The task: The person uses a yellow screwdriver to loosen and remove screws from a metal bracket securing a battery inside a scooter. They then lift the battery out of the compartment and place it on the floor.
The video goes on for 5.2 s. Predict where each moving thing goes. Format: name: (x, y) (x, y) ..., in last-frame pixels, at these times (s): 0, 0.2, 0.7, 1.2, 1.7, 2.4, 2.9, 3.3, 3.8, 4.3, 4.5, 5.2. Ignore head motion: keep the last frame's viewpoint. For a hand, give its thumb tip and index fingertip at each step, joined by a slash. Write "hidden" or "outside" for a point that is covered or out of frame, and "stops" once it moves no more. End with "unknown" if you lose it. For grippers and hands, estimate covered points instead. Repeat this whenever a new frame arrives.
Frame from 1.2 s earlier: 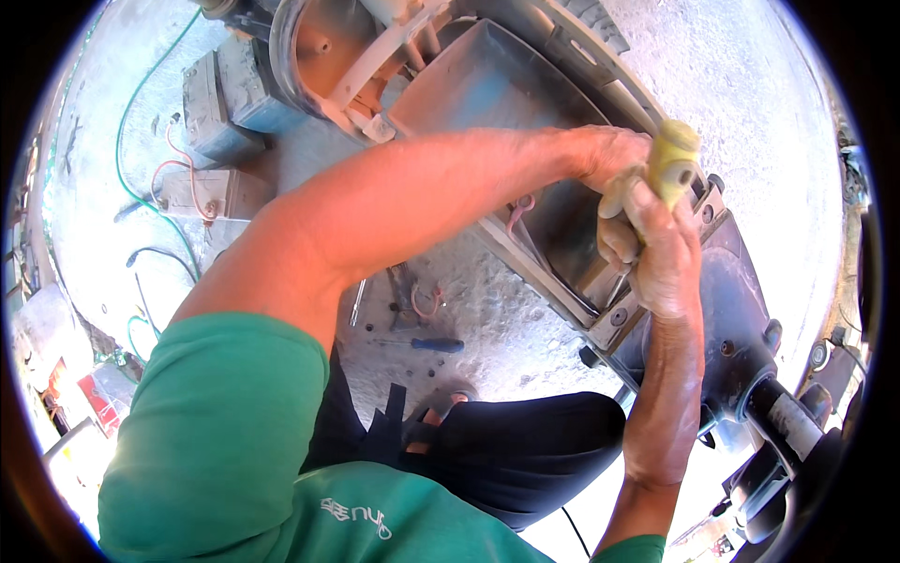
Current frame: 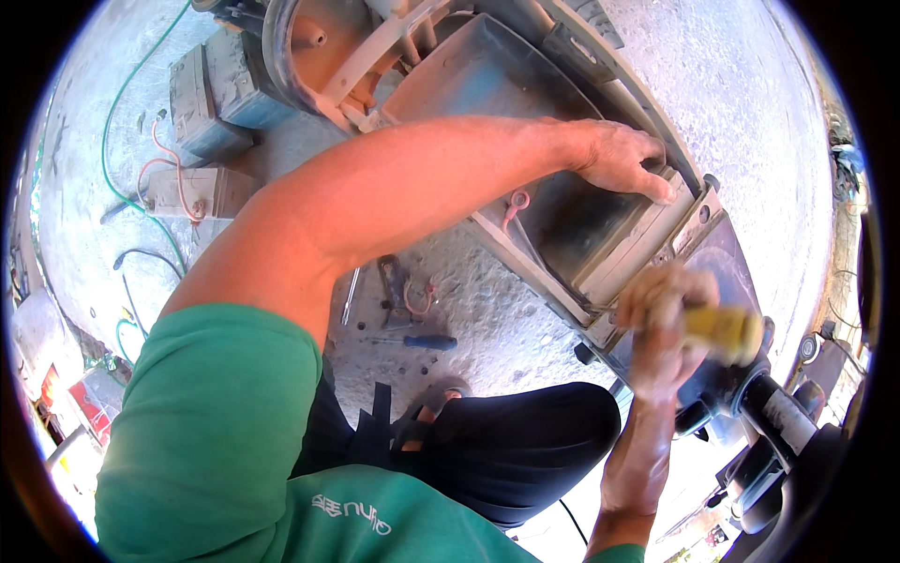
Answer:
yellow-handled screwdriver: (685, 322) (626, 395) (615, 408) (618, 405) (649, 361) (641, 398) (632, 406) (636, 378) (625, 403) (639, 391) (624, 399) (630, 375)
dusty gray battery: (627, 242) (628, 240) (623, 235) (624, 237) (624, 231) (625, 237) (625, 237) (620, 236) (620, 233) (623, 235) (618, 230) (615, 228)
left hand: (673, 203)/(657, 162) (671, 201)/(655, 159) (625, 188)/(605, 174) (663, 213)/(652, 159) (652, 209)/(652, 153) (655, 210)/(660, 155) (659, 211)/(659, 156) (651, 204)/(651, 150) (658, 206)/(655, 154) (655, 207)/(653, 150) (652, 200)/(648, 143) (644, 196)/(650, 146)
right hand: (658, 329)/(661, 287) (593, 389)/(611, 372) (586, 419)/(599, 398) (589, 415)/(598, 394) (603, 341)/(618, 336) (643, 401)/(634, 382) (633, 410)/(624, 389) (632, 370)/(618, 360) (636, 403)/(619, 395) (641, 389)/(629, 372) (633, 399)/(617, 385) (634, 364)/(623, 358)

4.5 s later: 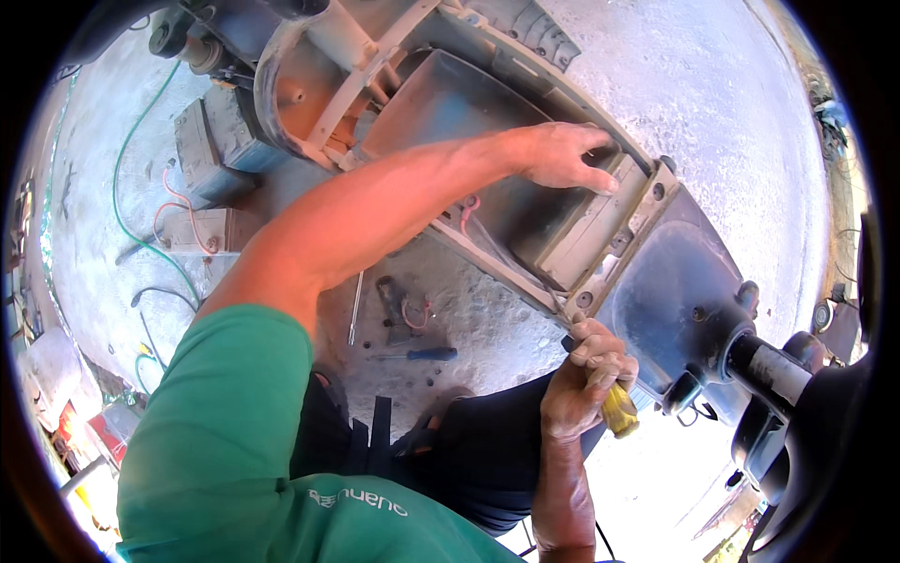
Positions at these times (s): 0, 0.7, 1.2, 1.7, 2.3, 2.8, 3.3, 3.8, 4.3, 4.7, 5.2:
yellow-handled screwdriver: (602, 376) (605, 354) (651, 356) (629, 230) (655, 347) (690, 335) (690, 108) (640, 105) (692, 139) (687, 133) (680, 140)
left hand: (612, 193)/(606, 142) (603, 191)/(608, 145) (609, 193)/(611, 148) (606, 181)/(608, 138) (609, 186)/(606, 138) (605, 181)/(598, 132) (610, 184)/(604, 141) (610, 186)/(606, 141) (595, 176)/(590, 123) (591, 174)/(587, 120) (588, 178)/(590, 127)
right hand: (609, 374)/(595, 365) (607, 342)/(597, 338) (679, 370)/(651, 345) (578, 197)/(584, 218) (667, 330)/(650, 337) (723, 326)/(692, 321) (652, 58)/(659, 90) (604, 82)/(619, 105) (681, 77)/(684, 99) (682, 78)/(684, 100) (670, 88)/(675, 110)

